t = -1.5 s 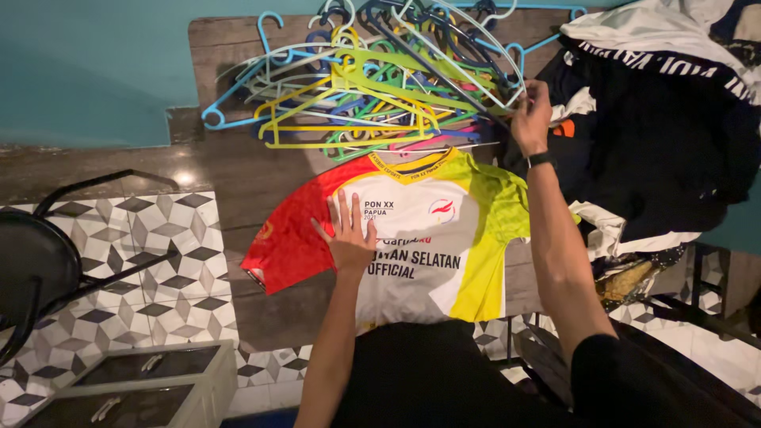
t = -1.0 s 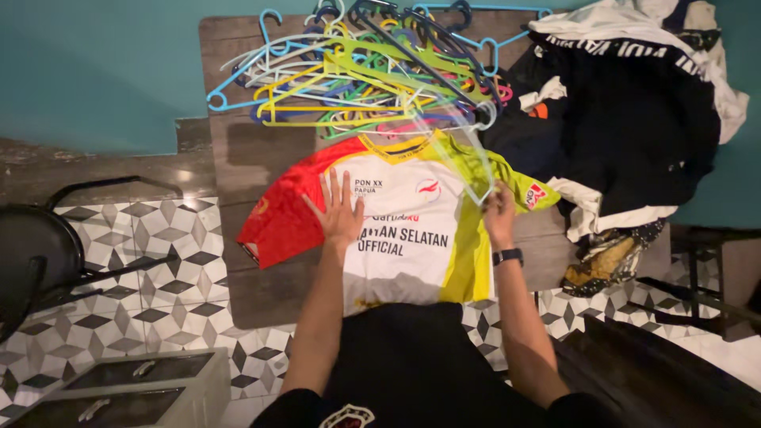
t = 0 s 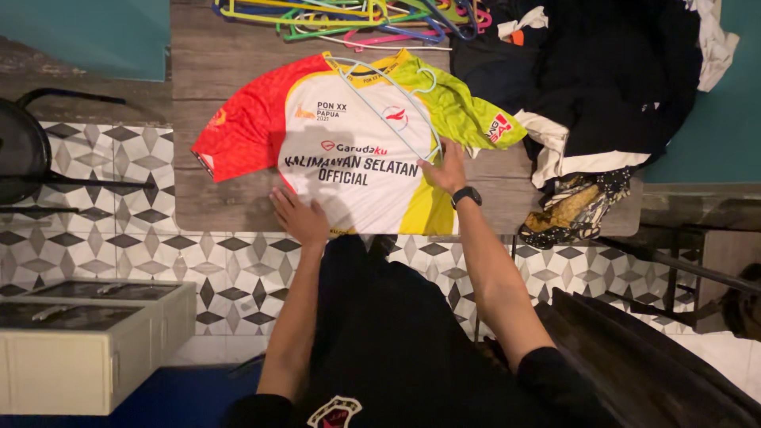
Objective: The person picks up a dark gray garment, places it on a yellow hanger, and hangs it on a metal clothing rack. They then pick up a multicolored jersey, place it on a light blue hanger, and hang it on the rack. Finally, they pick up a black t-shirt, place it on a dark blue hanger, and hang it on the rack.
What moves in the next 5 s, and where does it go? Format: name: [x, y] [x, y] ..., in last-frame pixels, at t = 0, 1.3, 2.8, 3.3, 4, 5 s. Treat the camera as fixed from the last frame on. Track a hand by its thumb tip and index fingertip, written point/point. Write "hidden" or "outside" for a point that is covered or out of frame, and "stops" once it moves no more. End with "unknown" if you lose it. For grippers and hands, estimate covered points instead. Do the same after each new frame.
red, white and lime jersey: [360, 149] [360, 149] [360, 149] [365, 165] [361, 175] [349, 181]
light blue hanger: [390, 105] [380, 110] [418, 110] [425, 135] [398, 57] [336, 117]
left hand: [314, 200]/[283, 187] [347, 183]/[308, 141] [364, 111]/[361, 93] [364, 114]/[371, 101] [383, 145]/[391, 136] [415, 185]/[409, 147]
right hand: [419, 162]/[440, 138] [407, 129]/[424, 112] [446, 136]/[446, 128] [457, 159]/[457, 150] [435, 104]/[435, 87] [376, 130]/[369, 117]

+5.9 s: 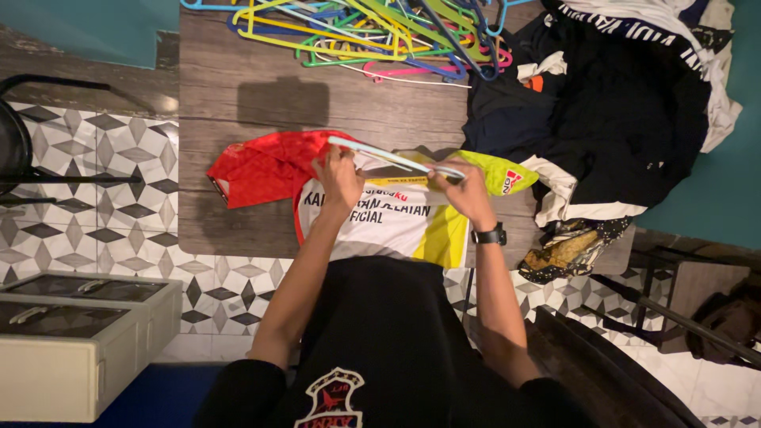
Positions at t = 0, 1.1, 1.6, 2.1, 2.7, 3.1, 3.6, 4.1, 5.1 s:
red, white and lime jersey: [378, 202] [371, 209] [372, 203] [376, 209] [392, 210] [401, 223] [430, 265] [447, 279] [453, 293]
light blue hanger: [395, 159] [400, 162] [390, 150] [404, 162] [410, 162] [417, 172] [462, 239] [482, 257] [491, 277]
left hand: [357, 168]/[353, 161] [368, 171]/[374, 141] [340, 145]/[339, 126] [369, 159]/[374, 154] [367, 160]/[368, 156] [362, 167]/[361, 162] [412, 223]/[415, 214] [443, 243]/[440, 226] [435, 262]/[437, 252]
right hand: [431, 175]/[429, 164] [431, 175]/[435, 166] [434, 168]/[438, 162] [432, 168]/[442, 153] [475, 177]/[477, 167] [504, 198]/[508, 191] [503, 250]/[502, 239] [526, 278]/[528, 267] [538, 296]/[547, 284]

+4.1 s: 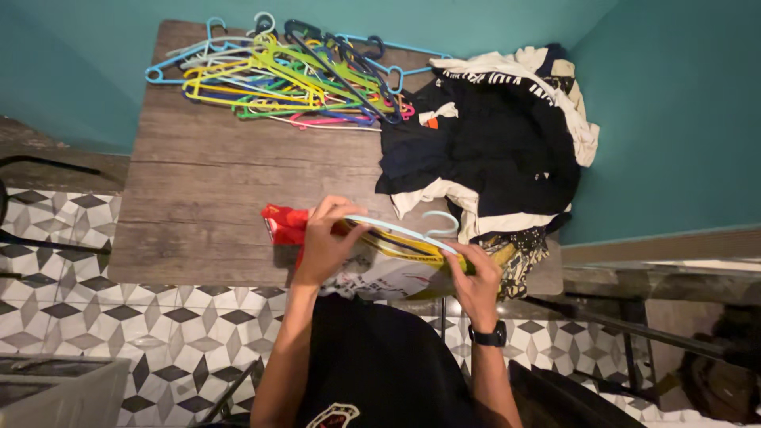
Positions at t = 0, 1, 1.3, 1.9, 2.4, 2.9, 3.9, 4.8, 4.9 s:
red, white and lime jersey: [380, 264] [387, 276] [390, 273] [387, 276] [398, 268] [408, 246] [411, 263] [426, 267] [433, 265]
light blue hanger: [404, 235] [413, 250] [409, 248] [414, 255] [450, 239] [483, 227] [461, 243] [492, 251] [503, 252]
left hand: [367, 224]/[362, 210] [362, 242]/[362, 232] [346, 239]/[343, 230] [359, 245]/[356, 233] [337, 230]/[334, 217] [327, 227]/[315, 200] [365, 215]/[358, 188] [323, 224]/[329, 215] [316, 227]/[322, 218]
right hand: [446, 251]/[446, 241] [458, 265]/[461, 251] [464, 267]/[473, 247] [456, 269]/[459, 260] [505, 262]/[509, 258] [534, 255]/[542, 252] [506, 267]/[515, 261] [549, 286]/[557, 282] [557, 291]/[563, 289]

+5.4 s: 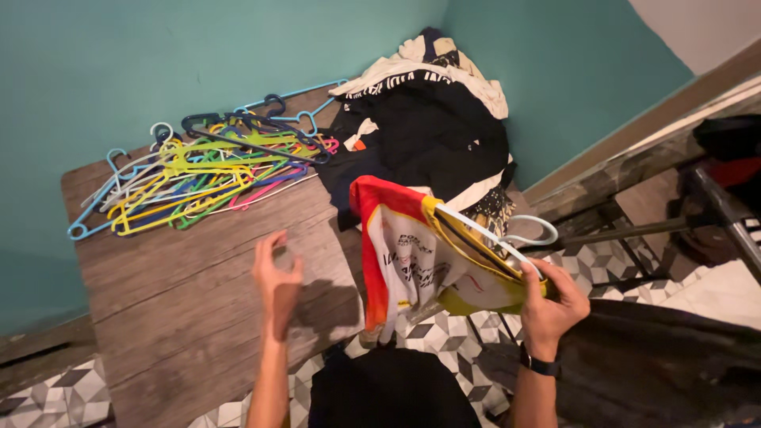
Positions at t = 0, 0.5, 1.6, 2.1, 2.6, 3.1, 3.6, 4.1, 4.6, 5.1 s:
red, white and lime jersey: [426, 256] [392, 259] [398, 265] [403, 265] [451, 291] [494, 314] [508, 324] [498, 327] [489, 319] [485, 323]
light blue hanger: [476, 232] [452, 247] [463, 271] [452, 281] [508, 315] [556, 350] [529, 317] [517, 320] [505, 316] [503, 325]
left hand: [298, 255]/[285, 232] [337, 208]/[333, 200] [335, 220]/[334, 213] [353, 205]/[346, 159] [394, 228]/[395, 222] [378, 254]/[380, 227] [508, 281]/[523, 261] [492, 284]/[485, 275] [480, 285]/[476, 272] [488, 290]/[482, 275]
right hand: [527, 262]/[535, 260] [501, 282]/[510, 283] [493, 319]/[500, 320] [473, 323]/[481, 325] [531, 364]/[541, 366] [576, 409]/[586, 414] [548, 366]/[558, 368] [540, 375]/[572, 372] [524, 381]/[570, 369] [526, 377]/[531, 376]

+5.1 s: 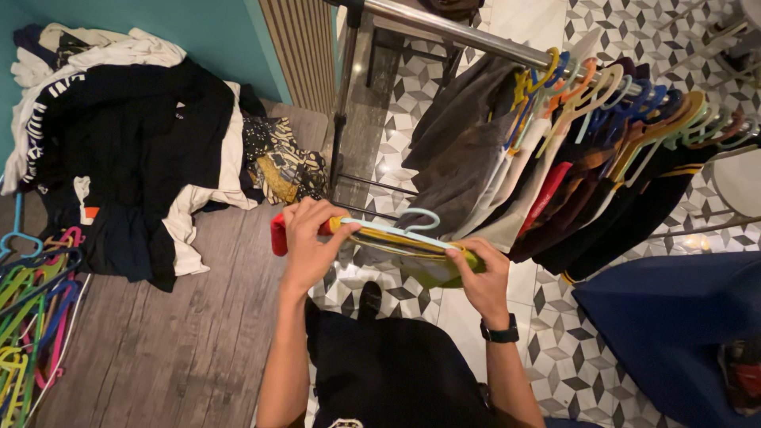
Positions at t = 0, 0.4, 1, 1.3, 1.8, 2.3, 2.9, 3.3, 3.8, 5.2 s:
red, white and lime jersey: [386, 247] [407, 247] [406, 229] [410, 240] [412, 246] [407, 222] [406, 192] [415, 181] [419, 166] [443, 141]
light blue hanger: [400, 234] [426, 229] [449, 218] [427, 221] [432, 220] [428, 189] [428, 141] [437, 129] [458, 111] [482, 84]
left hand: [361, 225]/[347, 217] [347, 212]/[344, 201] [331, 213]/[304, 182] [392, 202]/[389, 179] [389, 192]/[388, 181] [391, 155]/[392, 142] [404, 106]/[407, 94] [418, 93]/[420, 84] [442, 80]/[446, 72] [471, 66]/[476, 36]
right hand: [450, 249]/[453, 244] [484, 249]/[492, 246] [499, 250]/[509, 249] [475, 256]/[485, 252] [473, 258]/[480, 246] [464, 241]/[464, 217] [450, 189]/[456, 167] [451, 178]/[457, 155] [460, 152]/[469, 130] [471, 122]/[485, 105]

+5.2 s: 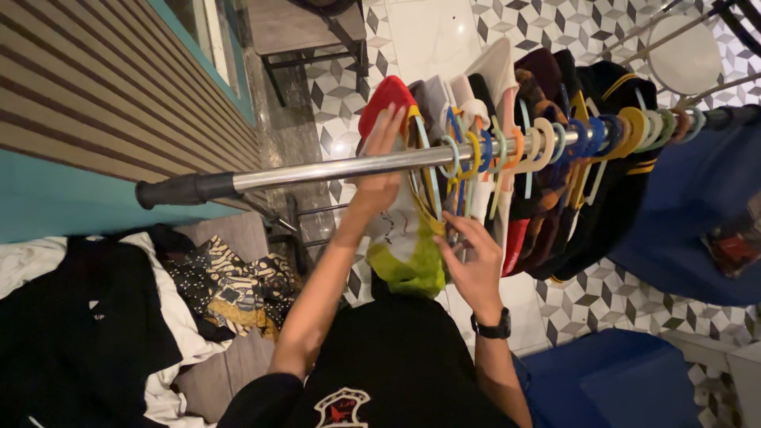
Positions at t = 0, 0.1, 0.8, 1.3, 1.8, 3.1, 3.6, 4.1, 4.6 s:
light blue hanger: [430, 172] [432, 169] [455, 183] [455, 183] [455, 183] [455, 183] [455, 183] hidden hidden
left hand: [408, 150]/[400, 110] [417, 181]/[395, 140] [438, 278]/[425, 232] [431, 305]/[427, 279] [342, 326]/[338, 311] [383, 400]/[370, 381] outside outside [277, 415]/[251, 413]
right hand: [437, 239]/[446, 214] [439, 237]/[451, 213] [439, 245]/[460, 208] [449, 247]/[469, 220] [454, 249]/[475, 228] [454, 287]/[465, 268] [366, 409]/[366, 370] outside/[286, 408] [247, 350]/[213, 323]

